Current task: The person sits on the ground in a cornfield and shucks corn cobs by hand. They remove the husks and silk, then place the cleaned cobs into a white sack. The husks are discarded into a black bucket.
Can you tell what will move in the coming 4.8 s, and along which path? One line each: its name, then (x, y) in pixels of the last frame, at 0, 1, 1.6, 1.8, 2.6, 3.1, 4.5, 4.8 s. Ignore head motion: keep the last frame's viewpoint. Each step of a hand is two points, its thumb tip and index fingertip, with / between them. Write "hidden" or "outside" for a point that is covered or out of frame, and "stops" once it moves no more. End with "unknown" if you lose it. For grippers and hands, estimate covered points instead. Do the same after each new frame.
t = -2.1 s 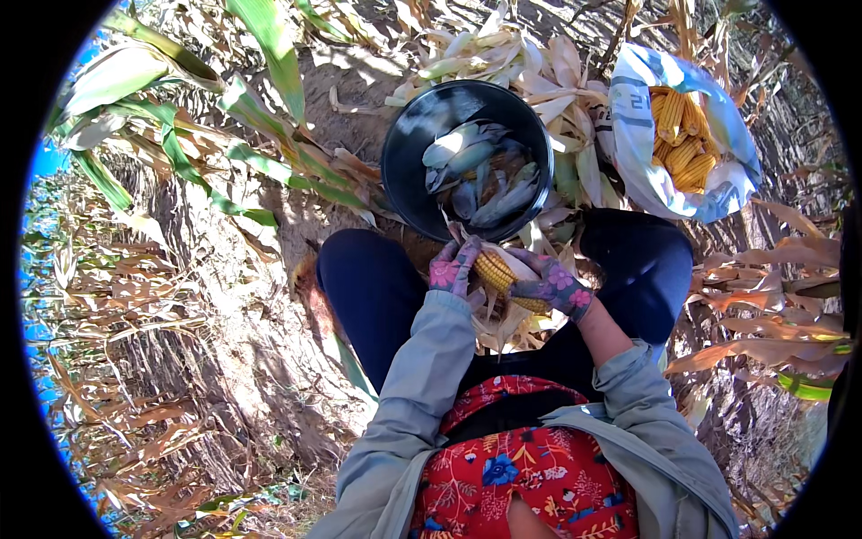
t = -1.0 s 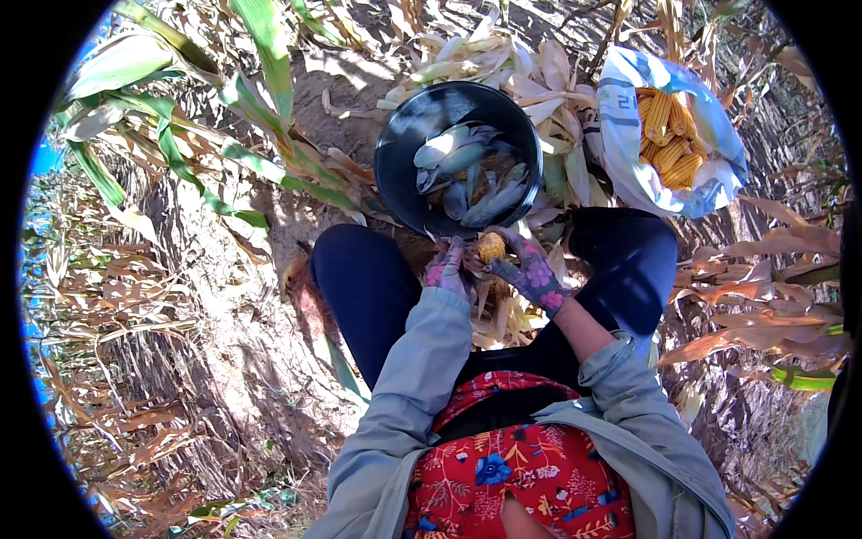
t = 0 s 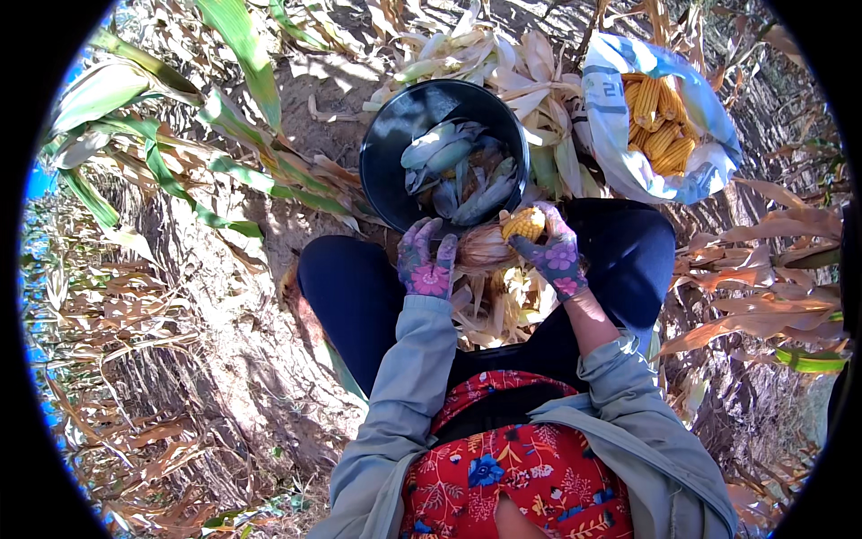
reddish-brown corn silk tuft: hidden hidden hidden hidden hidden (436, 243) (452, 248) (416, 227)
left hand: (451, 239)/(436, 221) (469, 251)/(460, 240) (462, 262)/(459, 250) (453, 255)/(450, 249) (474, 262)/(463, 250) (426, 240)/(420, 239) (473, 260)/(465, 248) (391, 221)/(396, 220)

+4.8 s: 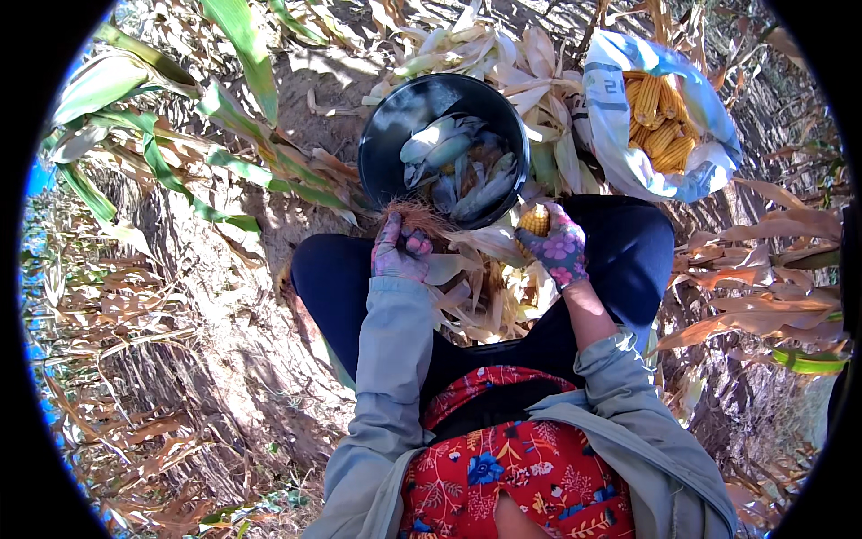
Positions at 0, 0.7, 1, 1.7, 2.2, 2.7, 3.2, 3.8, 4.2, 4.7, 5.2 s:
plump yellow corn cob: (533, 226) (530, 229) (542, 228) (530, 223) (530, 218) (528, 219) (477, 247) (452, 246) (444, 251) (439, 251) (470, 260)
pale dry corn husk: (490, 241) (486, 244) (495, 238) (487, 237) (489, 253) (499, 258) (502, 273) (486, 286) (480, 291) (472, 287) hidden
reddish-brown corn silk tuft: (418, 220) (241, 247) hidden hidden hidden hidden hidden hidden hidden hidden hidden
left hand: (393, 214)/(398, 213) (221, 243)/(226, 247) (255, 266)/(256, 272) (296, 204)/(291, 192) (471, 267)/(461, 257) (479, 262)/(460, 238) (488, 260)/(464, 234) (462, 238)/(449, 225) (462, 245)/(442, 228) (458, 235)/(435, 221) (424, 227)/(426, 229)
right hand: (522, 232)/(539, 208) (516, 233)/(536, 207) (526, 228)/(545, 206) (524, 227)/(536, 202) (534, 217)/(549, 192) (522, 227)/(542, 200) (486, 269)/(493, 231) (470, 287)/(483, 260) (464, 290)/(468, 262) (473, 308)/(474, 262) (484, 282)/(491, 250)

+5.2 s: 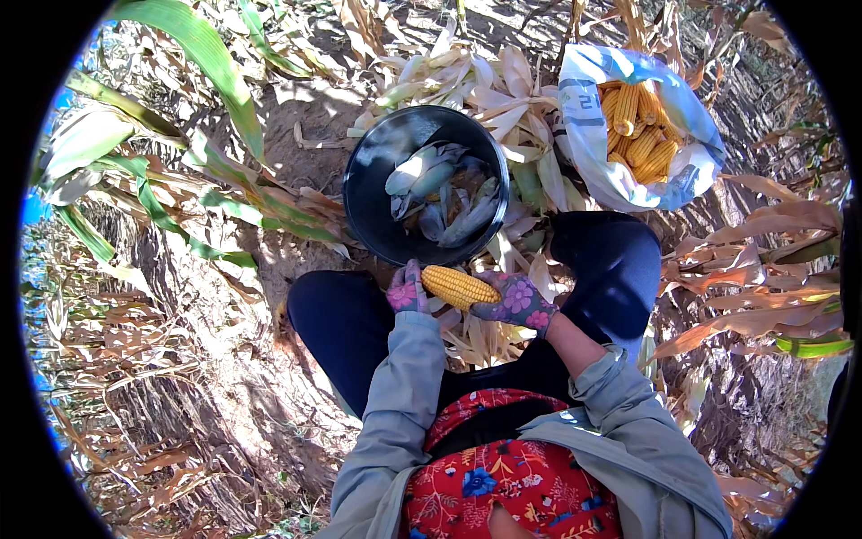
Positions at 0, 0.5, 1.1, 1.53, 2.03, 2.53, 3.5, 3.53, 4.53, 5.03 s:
plump yellow corn cob: (459, 287) (642, 146) (656, 160) stops
slender corn cob with patchy kernels: hidden hidden hidden hidden hidden (427, 203) (484, 256) (486, 257) (502, 263) (508, 259)
tangled golden-brown corn silk: hidden hidden hidden hidden hidden (419, 188) (470, 244) (469, 246) (422, 268) (472, 303)
left hand: (411, 259)/(414, 260) (421, 254)/(430, 262) (463, 194)/(453, 190) (479, 193)/(472, 180) (422, 210)/(412, 200) (382, 193)/(381, 185) (479, 272)/(466, 245) (480, 269)/(469, 247) (414, 258)/(414, 259) (490, 293)/(484, 281)
right hand: (472, 311)/(478, 278) (646, 139)/(632, 148) (558, 166)/(553, 158) (566, 175)/(563, 167) (559, 178)/(557, 171) (504, 213)/(504, 183) (501, 271)/(488, 237) (498, 275)/(488, 240) (530, 239)/(532, 242) (551, 226)/(544, 233)

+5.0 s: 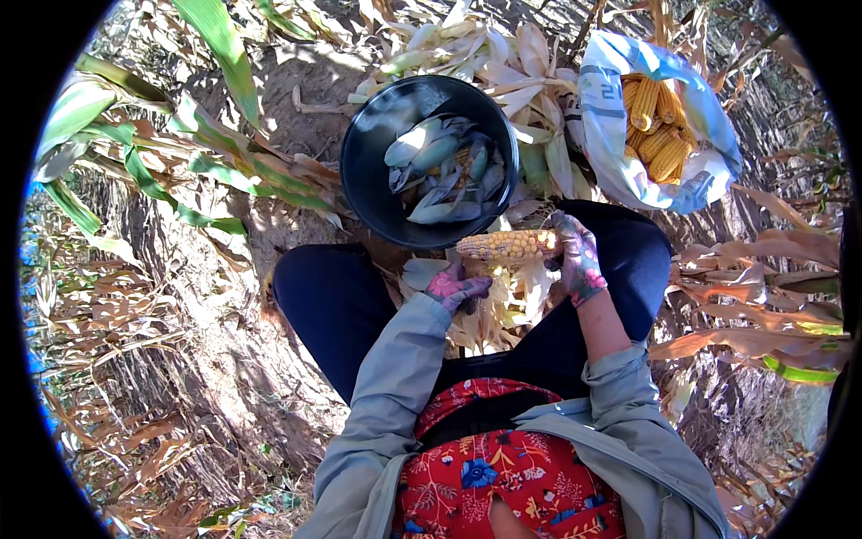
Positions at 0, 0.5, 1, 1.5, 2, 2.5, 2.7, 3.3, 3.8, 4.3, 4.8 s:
slender corn cob with patchy kernels: (509, 245) (474, 243) (481, 222) (462, 245) (479, 224) (458, 241) (460, 243) (475, 234) (486, 225) (467, 249) (487, 226)
tangled golden-brown corn silk: (467, 287) (474, 276) (458, 257) (479, 275) (438, 263) (460, 238) (472, 241) (429, 248) (429, 235) (413, 234) (452, 254)
left hand: (487, 279)/(480, 265) (476, 252)/(476, 253) (462, 247)/(468, 245) (494, 268)/(492, 250) (426, 248)/(443, 245) (484, 257)/(468, 228) (495, 260)/(473, 234) (418, 233)/(433, 231) (437, 233)/(442, 216) (409, 224)/(424, 222) (455, 238)/(457, 229)
right hand: (558, 216)/(549, 222) (517, 242)/(512, 234) (527, 231)/(520, 226) (501, 249)/(494, 250) (503, 245)/(504, 229) (488, 272)/(489, 238) (489, 277)/(489, 234) (496, 249)/(510, 214) (526, 231)/(508, 241) (489, 267)/(488, 250) (519, 227)/(496, 247)

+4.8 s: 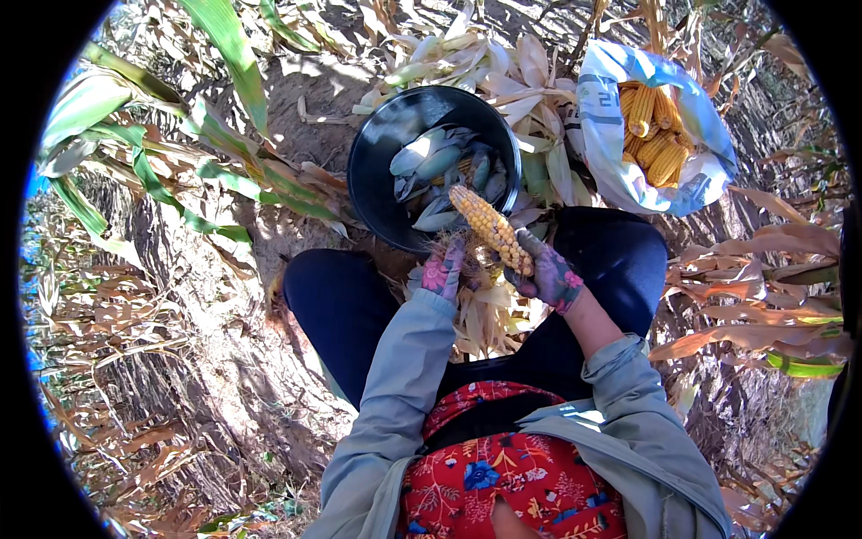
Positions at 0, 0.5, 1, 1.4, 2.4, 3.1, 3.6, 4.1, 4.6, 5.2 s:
slender corn cob with patchy kernels: (492, 230) (506, 214) (485, 223) (636, 160) hidden hidden hidden hidden hidden (654, 140)
tangled golden-brown corn silk: (458, 259) (456, 265) (475, 271) (440, 255) (238, 279) (277, 289) stops
corn ear in whitish husk: (438, 220) (438, 220) (438, 220) (438, 220) (438, 220) (438, 220) (438, 220) (438, 220) (430, 208) (460, 171)
left hand: (460, 243)/(462, 235) (452, 242)/(458, 243) (491, 267)/(495, 266) (433, 243)/(435, 242) (226, 263)/(231, 271) (220, 286)/(224, 291) (242, 187)/(260, 174) (311, 147)/(328, 141) (317, 149)/(335, 142) (412, 175)/(416, 194)
right hand: (523, 231)/(501, 251) (529, 223)/(507, 235) (505, 242)/(487, 243) (646, 175)/(628, 170) (635, 159)/(633, 154) (634, 160)/(634, 156) (596, 146)/(594, 135) (443, 205)/(427, 193) (439, 215)/(438, 203) (513, 174)/(517, 155)

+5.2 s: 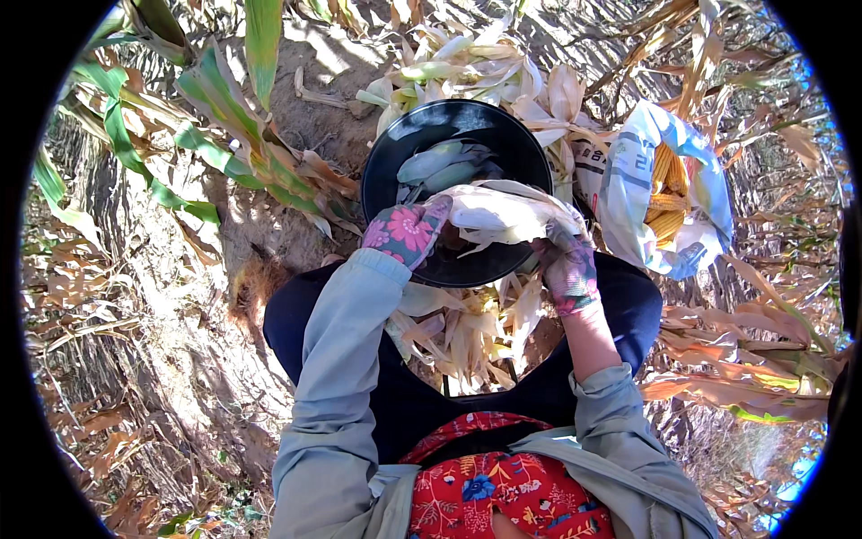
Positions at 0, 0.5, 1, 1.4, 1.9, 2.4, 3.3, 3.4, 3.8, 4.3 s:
corn ear in whitish husk: (505, 213) (488, 238) (494, 266) (498, 269) (508, 282) (529, 284) (554, 273) (560, 284) (567, 285) (562, 278)
left hand: (446, 202)/(439, 219) (458, 203)/(460, 199) (476, 230)/(473, 224) (473, 232)/(473, 223) (491, 277)/(493, 263) (443, 286)/(455, 272) (376, 266)/(371, 255) (366, 263)/(370, 256) (464, 305)/(460, 297) (476, 326)/(479, 309)
right hand: (553, 225)/(556, 203) (510, 292)/(520, 265) (509, 323)/(519, 281) (500, 316)/(511, 276) (533, 271)/(529, 261) (579, 256)/(570, 255) (616, 254)/(609, 249) (618, 257)/(611, 252) (607, 258)/(608, 255) (606, 257)/(607, 253)

